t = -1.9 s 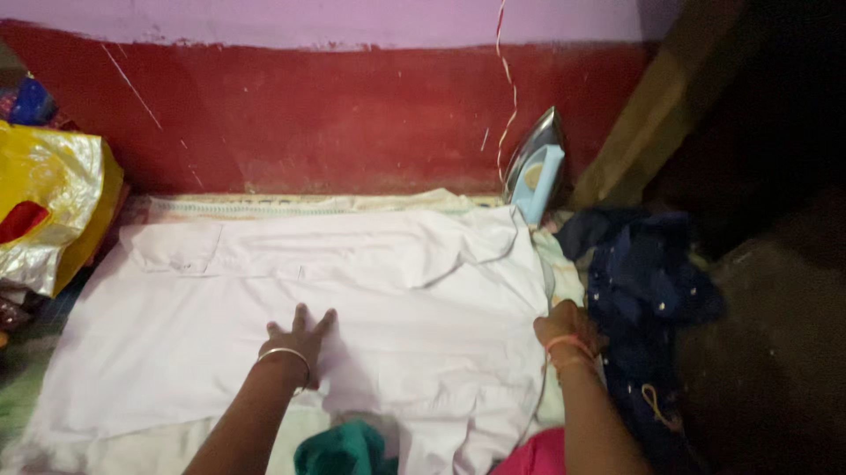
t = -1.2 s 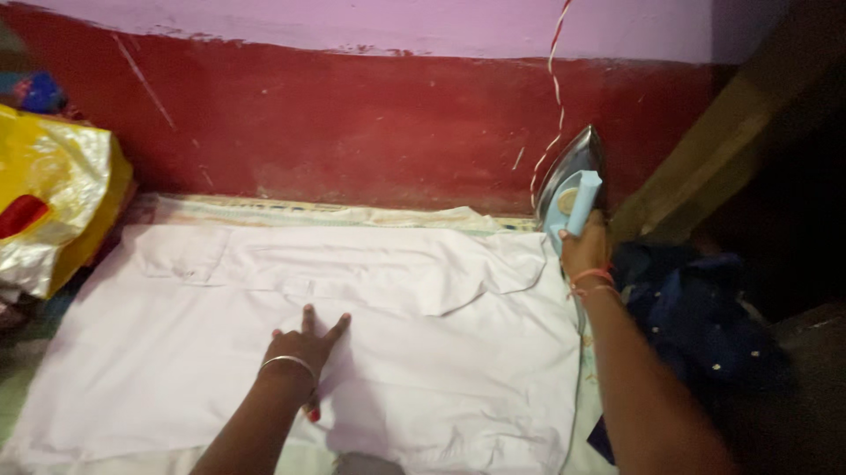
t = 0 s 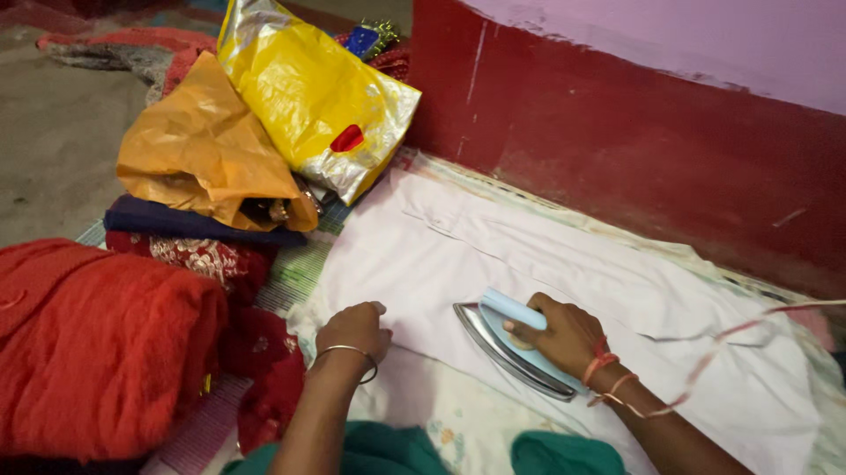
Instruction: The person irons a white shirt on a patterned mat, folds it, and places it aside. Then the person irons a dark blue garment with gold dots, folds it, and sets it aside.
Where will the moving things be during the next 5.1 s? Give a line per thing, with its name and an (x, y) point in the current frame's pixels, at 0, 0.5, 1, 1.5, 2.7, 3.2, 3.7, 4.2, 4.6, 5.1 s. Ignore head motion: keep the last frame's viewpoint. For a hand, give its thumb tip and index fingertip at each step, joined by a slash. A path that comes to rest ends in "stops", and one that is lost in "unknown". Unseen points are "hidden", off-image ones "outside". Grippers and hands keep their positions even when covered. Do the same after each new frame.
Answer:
light blue electric iron: (516, 343) (401, 282) (472, 336) (504, 359) (524, 354) (399, 278) (376, 276) (512, 357) (446, 308) (369, 255)
white shirt: (549, 310) (549, 310) (560, 308) (547, 304) (536, 299) (506, 290) stops
left hand: (388, 333)/(382, 311) (342, 293)/(339, 272) (348, 313)/(347, 297) (322, 288)/(320, 270) (306, 273)/(308, 255) (294, 270)/(287, 252) (281, 270)/(274, 252) (297, 282)/(292, 260) (315, 272)/(313, 253) (323, 267)/(319, 249)
right hand: (506, 328)/(529, 327) (388, 264)/(413, 261) (460, 318)/(484, 320) (503, 352)/(526, 350) (519, 336)/(549, 343) (392, 265)/(421, 268) (364, 258)/(399, 258) (509, 334)/(538, 339) (442, 288)/(468, 294) (361, 237)/(393, 240)

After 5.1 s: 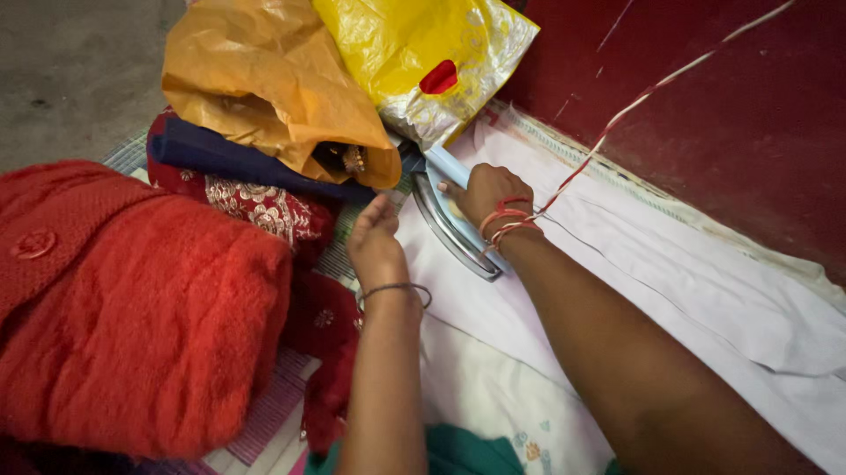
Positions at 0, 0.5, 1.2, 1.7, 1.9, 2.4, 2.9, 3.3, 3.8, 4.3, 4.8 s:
light blue electric iron: (452, 214) (544, 335) (425, 258) (539, 325) (629, 363) (760, 436) (636, 347) (553, 280) (720, 394) outside outside
white shirt: (619, 284) (661, 307) (642, 309) stops
left hand: (393, 221)/(387, 197) (398, 232)/(396, 211) (359, 197)/(372, 195) (434, 217)/(418, 201) (525, 327)/(524, 275) (520, 347)/(511, 320) (513, 306)/(496, 308) (495, 279)/(490, 252) (488, 333)/(491, 294) (521, 351)/(524, 323) (511, 341)/(525, 291)
right hand: (440, 189)/(476, 198) (535, 319)/(560, 321) (401, 245)/(435, 245) (526, 308)/(556, 313) (626, 339)/(651, 344) (759, 415)/(779, 428) (631, 325)/(652, 339) (540, 253)/(570, 264) (721, 390)/(741, 384) outside (838, 465)/(845, 465)

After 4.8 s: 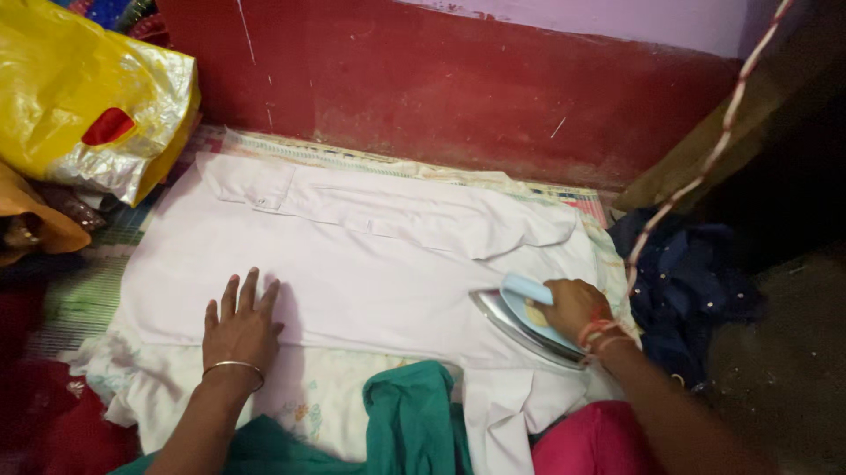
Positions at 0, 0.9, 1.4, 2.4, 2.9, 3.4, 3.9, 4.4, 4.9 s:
light blue electric iron: (529, 321) (420, 303) (539, 317) (397, 303) (501, 314) (380, 314) (315, 319) (472, 320) (313, 307)
left hand: (278, 328)/(274, 281) (277, 330)/(268, 279) (261, 323)/(269, 283) (263, 329)/(273, 277) (269, 328)/(256, 274) (237, 324)/(225, 273) (207, 314)/(195, 271) (206, 321)/(202, 285) (195, 286)/(178, 256)
right hand: (530, 303)/(539, 300) (430, 295)/(442, 288) (546, 300)/(558, 296) (409, 295)/(418, 288) (510, 302)/(514, 298) (387, 309)/(380, 288) (319, 314)/(318, 297) (473, 299)/(483, 300) (306, 291)/(329, 288)

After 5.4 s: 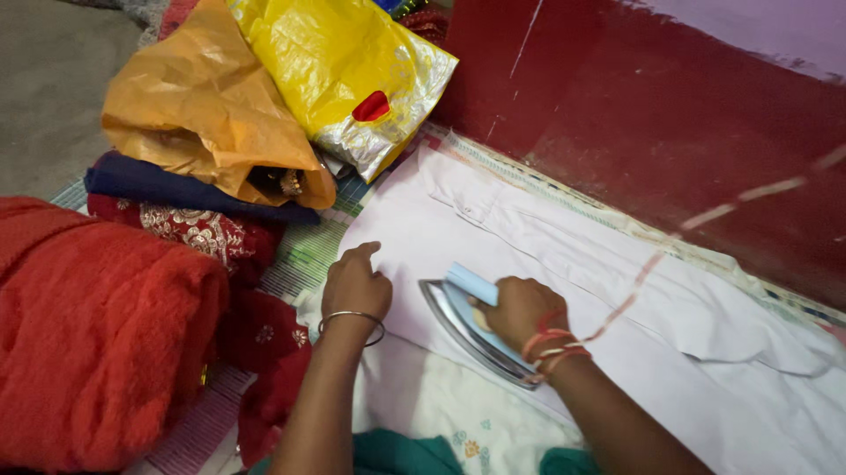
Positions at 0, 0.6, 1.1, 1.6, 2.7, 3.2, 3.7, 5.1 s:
light blue electric iron: (476, 325) (604, 400) (445, 314) (600, 370) (429, 290) (651, 385) (619, 410) outside
left hand: (374, 278)/(375, 244) (395, 311)/(401, 272) (375, 259)/(368, 235) (405, 305)/(395, 262) (372, 252)/(358, 226) (438, 341)/(430, 300) (440, 322)/(425, 298) (498, 361)/(499, 283)
right hand: (467, 302)/(495, 310) (603, 388)/(621, 389) (442, 298)/(466, 300) (597, 345)/(621, 354) (444, 283)/(453, 284) (657, 361)/(678, 372) (615, 391)/(627, 390) (833, 326)/outside

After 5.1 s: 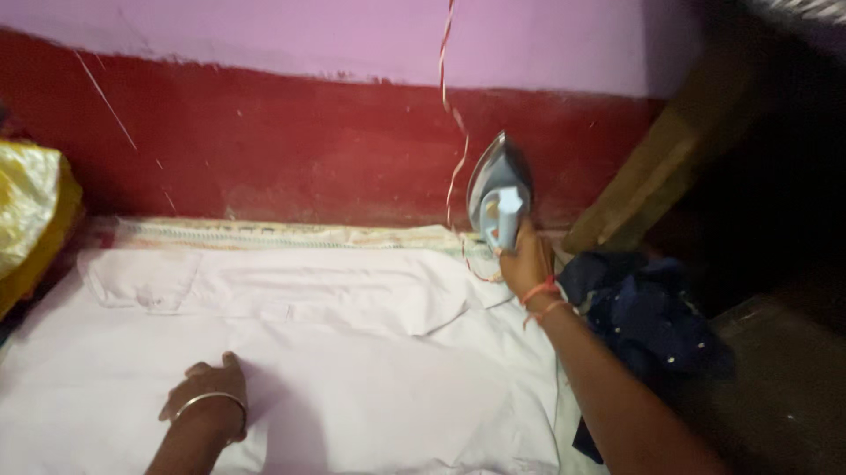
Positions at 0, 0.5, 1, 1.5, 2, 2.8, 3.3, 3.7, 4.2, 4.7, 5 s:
white shirt: (297, 356) (297, 356) (300, 359) (303, 355) (315, 314) (342, 318) (336, 317) (329, 325) (327, 321) (313, 331) (308, 362)
left hand: (242, 432)/(225, 349) (237, 448)/(230, 360) (147, 462)/(177, 416) (45, 442)/(67, 424) (124, 314)/(137, 305) (30, 356)/outside (44, 359)/(7, 372) (48, 378)/outside (117, 365)/(90, 388) (89, 384)/(63, 394) (39, 474)/outside
right hand: (500, 249)/(513, 218) (511, 280)/(530, 240) outside/(502, 447) (521, 412)/(523, 404) (502, 309)/(514, 303) (506, 388)/(533, 353) (537, 384)/(555, 358) (528, 394)/(553, 342) (485, 385)/(478, 359) (531, 395)/(519, 377) (528, 430)/(513, 400)

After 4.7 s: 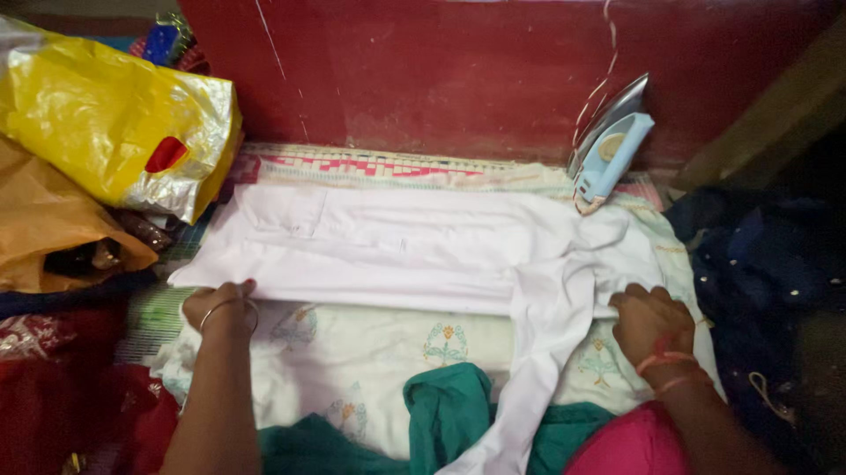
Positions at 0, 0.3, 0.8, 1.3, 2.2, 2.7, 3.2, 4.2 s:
white shirt: (423, 251) (418, 276) (426, 283) (442, 287) (424, 285) (428, 284) (446, 292) (440, 290)
left hand: (247, 283)/(230, 288) (222, 342)/(184, 350) (545, 453)/(516, 412) (399, 294)/(411, 276) (353, 320)/(342, 280) (287, 349)/(270, 295) (309, 320)/(335, 287) (265, 255)/(264, 245)
right hand: (625, 325)/(613, 308) (618, 358)/(603, 332) (603, 315)/(601, 302) (582, 310)/(587, 285) (653, 339)/(668, 332) (561, 321)/(551, 293) (560, 319)/(555, 308) (568, 299)/(572, 292)

